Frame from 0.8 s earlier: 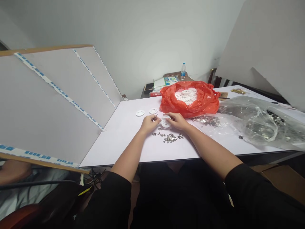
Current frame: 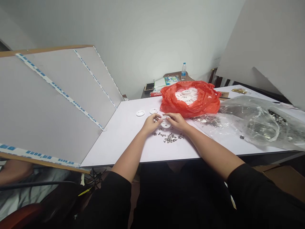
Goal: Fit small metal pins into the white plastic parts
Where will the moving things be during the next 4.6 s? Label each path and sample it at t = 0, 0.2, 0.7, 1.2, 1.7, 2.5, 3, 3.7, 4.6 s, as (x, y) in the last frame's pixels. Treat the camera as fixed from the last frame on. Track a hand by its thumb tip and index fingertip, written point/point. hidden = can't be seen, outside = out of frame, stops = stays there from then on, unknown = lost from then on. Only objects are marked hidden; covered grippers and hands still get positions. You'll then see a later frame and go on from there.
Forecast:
thin metal tool: (157, 119) (156, 118) (158, 120) (160, 126) (160, 126) hidden hidden hidden hidden
left hand: (163, 121)/(161, 119) (164, 120)/(160, 121) (162, 121)/(163, 121) (162, 127)/(164, 127) (162, 128)/(164, 127) (161, 127)/(163, 128) (161, 127)/(163, 128) (162, 128)/(164, 129) (162, 127)/(164, 127)
right hand: (165, 118)/(162, 116) (165, 119)/(162, 116) (164, 130)/(162, 119) (168, 132)/(165, 123) (168, 132)/(165, 123) (168, 133)/(166, 124) (168, 132)/(167, 124) stops

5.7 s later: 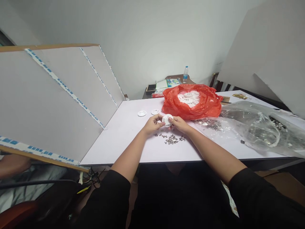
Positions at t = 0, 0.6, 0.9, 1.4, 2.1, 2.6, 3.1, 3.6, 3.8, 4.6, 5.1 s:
thin metal tool: (159, 122) (158, 122) (158, 120) (153, 118) (157, 122) (159, 126) (162, 127) (159, 125) (156, 126) (152, 127) (153, 128)
left hand: (167, 123)/(163, 121) (167, 125)/(161, 123) (165, 123)/(160, 121) (159, 119)/(158, 116) (158, 124)/(160, 124) (163, 128)/(165, 128) (166, 127)/(168, 127) (162, 128)/(164, 128) (159, 129)/(161, 129) (156, 134)/(155, 132) (154, 133)/(153, 133)
right hand: (169, 118)/(166, 125) (168, 120)/(166, 126) (167, 119)/(168, 125) (166, 119)/(167, 120) (170, 122)/(168, 113) stops

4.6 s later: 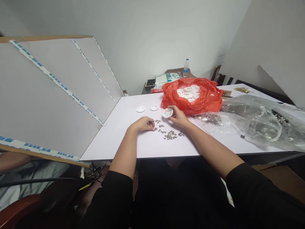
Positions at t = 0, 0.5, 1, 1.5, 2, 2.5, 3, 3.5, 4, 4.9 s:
white round plastic part: (168, 113) (167, 113) (167, 114) (167, 113) (167, 114) (164, 116) stops
thin metal tool: (150, 123) (152, 124) (151, 120) (153, 122) (155, 120) (155, 116) stops
left hand: (155, 130)/(154, 128) (153, 129)/(152, 128) (154, 124)/(154, 123) (155, 126)/(155, 127) (154, 124)/(154, 125) (158, 118)/(158, 117) (159, 120)/(158, 109) stops
right hand: (168, 117)/(168, 108) (168, 118)/(167, 109) (167, 118)/(166, 109) (167, 118)/(166, 109) (167, 118)/(166, 110) (166, 120)/(163, 111) (165, 122)/(160, 114) (163, 123)/(158, 116) (165, 121)/(159, 114) (166, 120)/(160, 113)

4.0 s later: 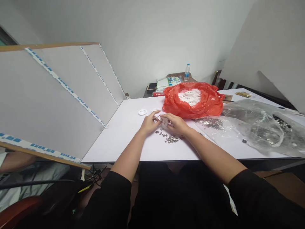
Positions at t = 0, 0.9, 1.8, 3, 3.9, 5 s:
thin metal tool: (157, 118) (156, 118) (157, 118) (155, 116) (156, 116) (161, 127)
left hand: (162, 123)/(160, 112) (160, 123)/(160, 112) (162, 121)/(160, 121) (161, 122)/(158, 121) (163, 123)/(158, 121) (161, 128)/(164, 127)
right hand: (166, 125)/(160, 117) (168, 124)/(161, 116) (168, 123)/(163, 114) (167, 123)/(165, 113) (168, 124)/(164, 115) (170, 129)/(165, 123)

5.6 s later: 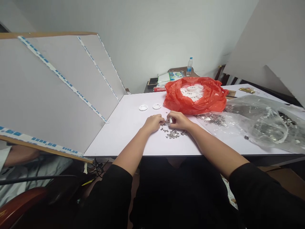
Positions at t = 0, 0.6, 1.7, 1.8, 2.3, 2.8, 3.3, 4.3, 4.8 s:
white round plastic part: (170, 120) (170, 121) (170, 121) (171, 120) (169, 116) (168, 115) (169, 119) (186, 94) (192, 95)
thin metal tool: (163, 122) hidden hidden hidden (160, 117) (159, 116) (157, 114) hidden hidden
left hand: (162, 123)/(164, 124) (161, 123)/(164, 125) (161, 123)/(165, 125) (162, 123)/(165, 125) (164, 118)/(167, 115) (167, 116)/(164, 116) (167, 119)/(163, 120) (148, 115)/(147, 110) (148, 112)/(144, 110)
right hand: (171, 125)/(169, 121) (171, 125)/(170, 121) (171, 125)/(171, 122) (171, 125)/(171, 121) (169, 119)/(172, 114) (169, 113)/(171, 119) (168, 117)/(174, 122) (183, 100)/(188, 95) (191, 99)/(194, 92)

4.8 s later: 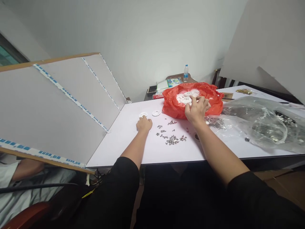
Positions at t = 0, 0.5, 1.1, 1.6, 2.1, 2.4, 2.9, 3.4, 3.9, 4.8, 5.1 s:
white round plastic part: (142, 115) (150, 116) (168, 115) (171, 114) (171, 114) (171, 114) (169, 115) (167, 117) (166, 117) (163, 119) (163, 119)
thin metal tool: hidden hidden (156, 118) (161, 126) (165, 130) (164, 131) (159, 121) (155, 117) stops
left hand: (148, 119)/(144, 117) (148, 115)/(149, 117) (160, 119)/(162, 117) (164, 128)/(166, 128) (169, 135)/(171, 135) (168, 139)/(168, 137) (163, 123)/(164, 123) (161, 118)/(160, 115) (162, 117)/(161, 116) stops
right hand: (188, 104)/(190, 98) (167, 123)/(162, 116) (171, 116)/(170, 116) (172, 117)/(172, 114) (173, 117)/(171, 114) (172, 117)/(171, 115) (171, 117)/(170, 115) (170, 118)/(169, 110) (169, 119)/(169, 114) (165, 123)/(166, 117) (165, 122)/(166, 117)

